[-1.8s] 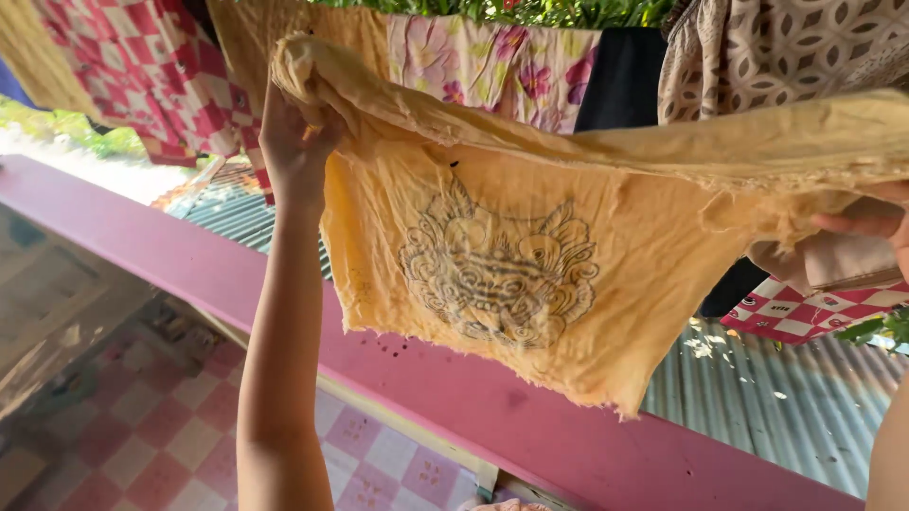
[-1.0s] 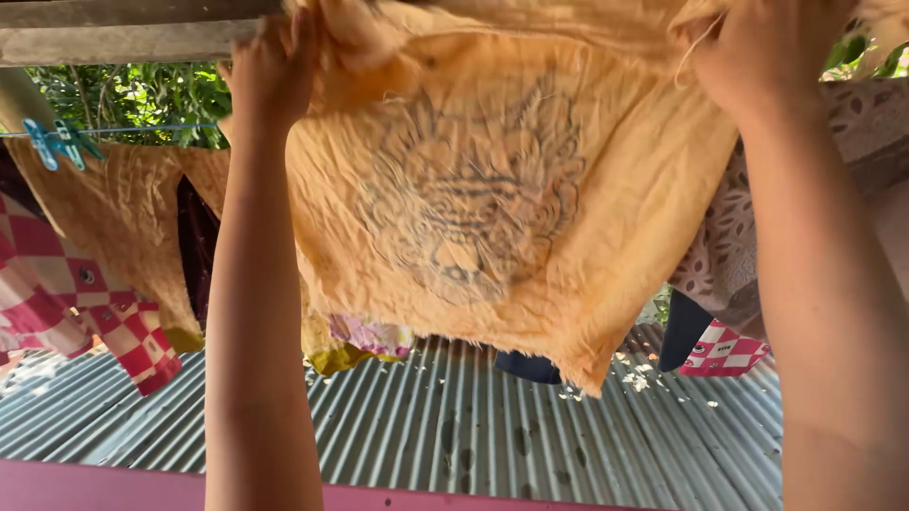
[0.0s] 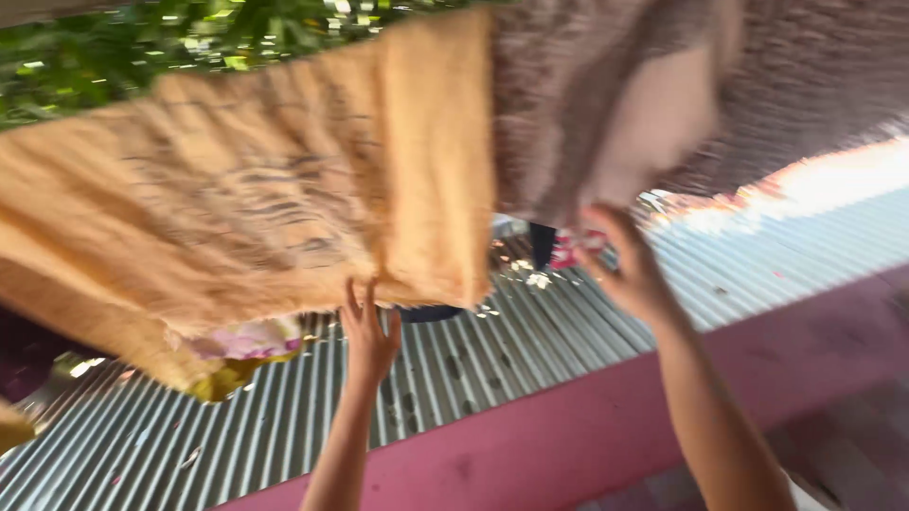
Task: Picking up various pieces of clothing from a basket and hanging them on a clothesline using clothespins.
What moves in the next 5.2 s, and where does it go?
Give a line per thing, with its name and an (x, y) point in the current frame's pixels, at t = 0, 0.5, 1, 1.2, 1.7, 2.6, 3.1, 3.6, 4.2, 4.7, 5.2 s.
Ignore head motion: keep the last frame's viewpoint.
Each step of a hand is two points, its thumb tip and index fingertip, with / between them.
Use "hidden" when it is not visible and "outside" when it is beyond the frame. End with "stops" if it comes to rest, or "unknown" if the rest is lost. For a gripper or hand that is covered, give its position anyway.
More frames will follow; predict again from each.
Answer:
left hand: (393, 310)/(369, 275) (558, 382)/(545, 341) (785, 506)/(783, 447) outside/(859, 498) outside outside outside outside outside outside outside
right hand: (578, 249)/(588, 210) (812, 443)/(845, 417) outside outside outside outside outside outside outside outside unknown

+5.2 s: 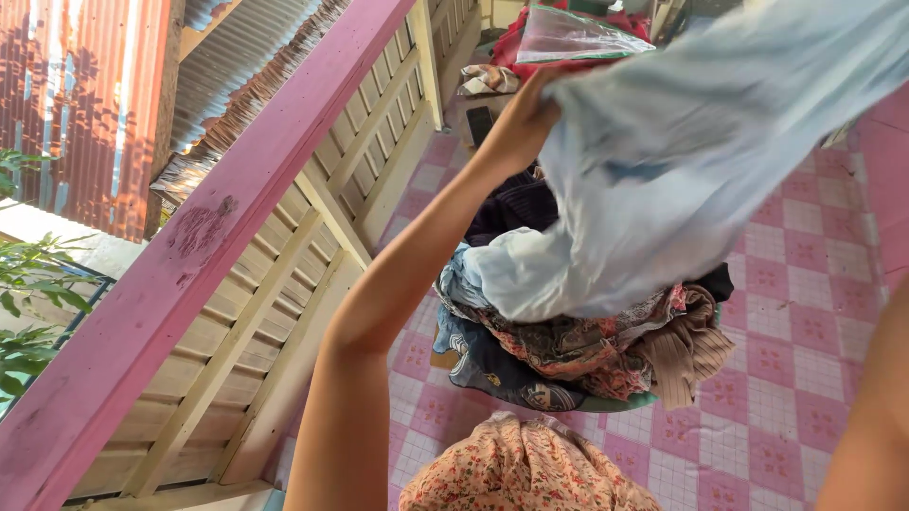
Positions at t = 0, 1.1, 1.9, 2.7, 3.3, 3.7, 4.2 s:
light blue shirt: (668, 177) (564, 284) outside outside outside outside hidden
left hand: (555, 101)/(560, 71) (549, 271)/(543, 239) (121, 412)/(111, 367) outside unknown

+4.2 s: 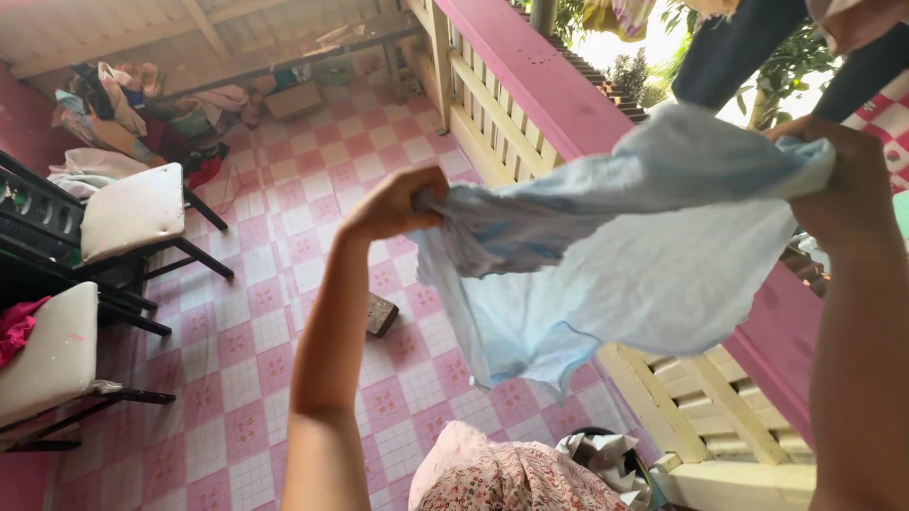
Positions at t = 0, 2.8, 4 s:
light blue shirt: (625, 241) outside (824, 7)
left hand: (439, 232)/(443, 202) outside outside

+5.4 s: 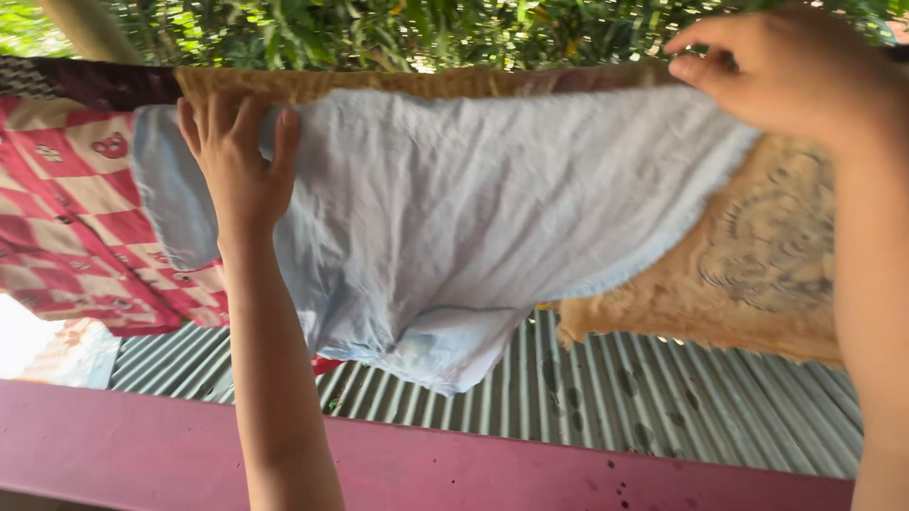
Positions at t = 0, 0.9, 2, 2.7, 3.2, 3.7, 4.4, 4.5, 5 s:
left hand: (297, 113)/(280, 111) (443, 457)/(444, 428) outside outside outside outside unknown
right hand: (677, 80)/(678, 52) outside outside unknown

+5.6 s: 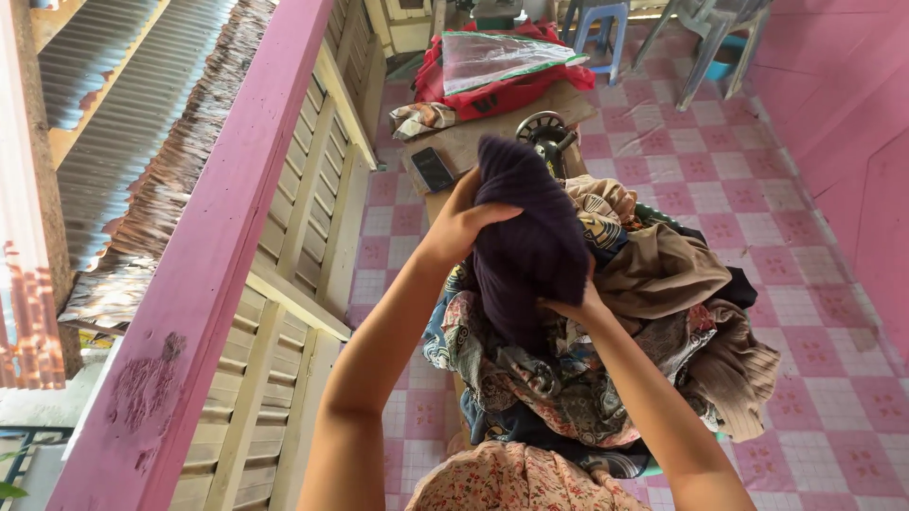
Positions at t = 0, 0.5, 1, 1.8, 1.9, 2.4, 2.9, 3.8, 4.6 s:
dark purple ribbed pants: (525, 241) (531, 157) (577, 246) (509, 290) (514, 291) (538, 309) (541, 298) (548, 276) (476, 306)
left hand: (509, 212)/(511, 166) (447, 50)/(488, 21) (505, 269)/(486, 229) (482, 264)/(487, 252) (495, 261)/(501, 240) (524, 273)/(515, 250) (546, 290)/(546, 282) (452, 234)/(476, 233) (419, 358)/(430, 318)
right hand: (539, 305)/(549, 252) (644, 215)/(630, 210) (649, 250)/(657, 235) (553, 351)/(538, 316) (550, 352)/(543, 323) (548, 299)/(549, 268) (564, 274)/(557, 267) (636, 247)/(633, 244) (551, 342)/(555, 314)

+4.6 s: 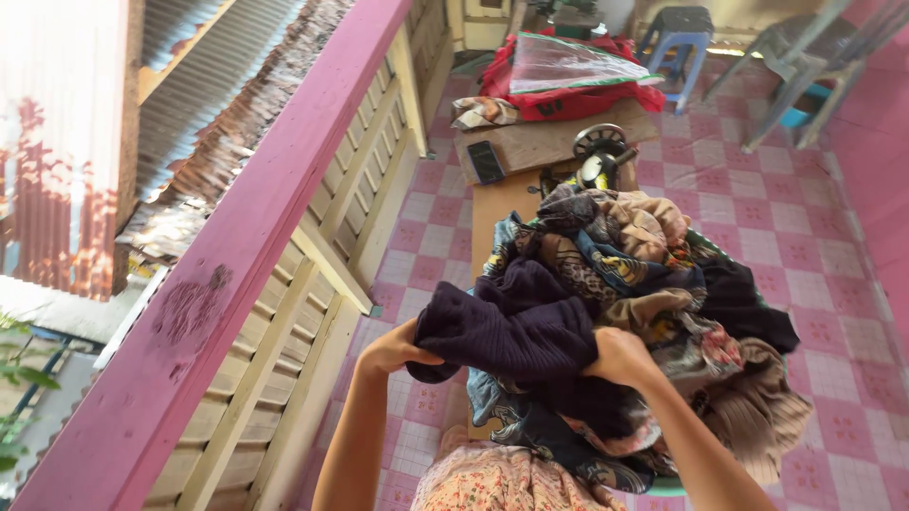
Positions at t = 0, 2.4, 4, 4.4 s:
dark purple ribbed pants: (514, 329) outside outside outside
right hand: (578, 374)/(587, 345) outside outside outside

